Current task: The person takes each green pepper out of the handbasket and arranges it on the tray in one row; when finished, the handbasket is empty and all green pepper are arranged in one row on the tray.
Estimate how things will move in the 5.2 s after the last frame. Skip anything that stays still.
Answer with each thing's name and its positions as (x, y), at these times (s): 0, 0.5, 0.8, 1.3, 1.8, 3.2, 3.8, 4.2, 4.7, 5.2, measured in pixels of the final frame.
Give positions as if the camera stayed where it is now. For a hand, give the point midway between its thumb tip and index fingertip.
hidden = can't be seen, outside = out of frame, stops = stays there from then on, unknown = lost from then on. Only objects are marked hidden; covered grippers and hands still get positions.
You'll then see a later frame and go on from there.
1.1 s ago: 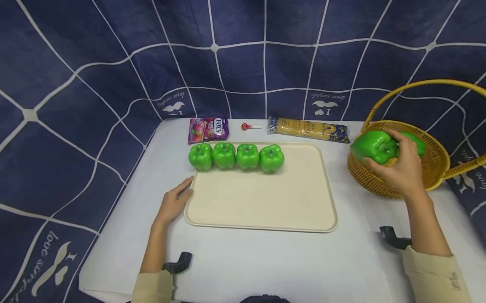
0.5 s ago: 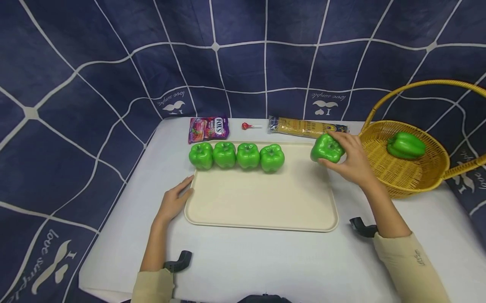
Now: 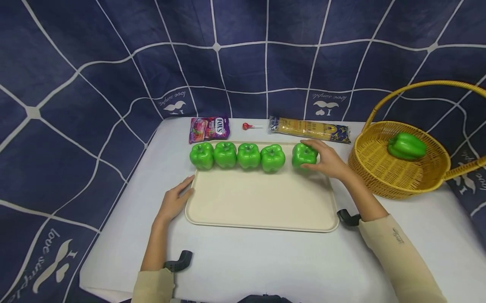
green bell pepper: (408, 146) (408, 146) (408, 146) (408, 146) (408, 146) (408, 146) (408, 146) (404, 144) (400, 144) (394, 148)

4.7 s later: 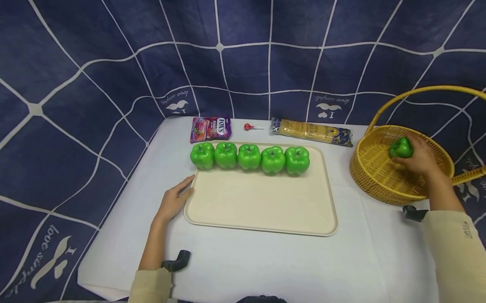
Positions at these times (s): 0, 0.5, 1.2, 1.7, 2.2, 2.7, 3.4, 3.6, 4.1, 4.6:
green bell pepper: (402, 148) (396, 153) (393, 159) (391, 159) (375, 153) (336, 157) (323, 163) stops
right hand: (404, 145) (398, 149) (395, 155) (398, 156) (380, 151) (339, 154) (326, 158) stops

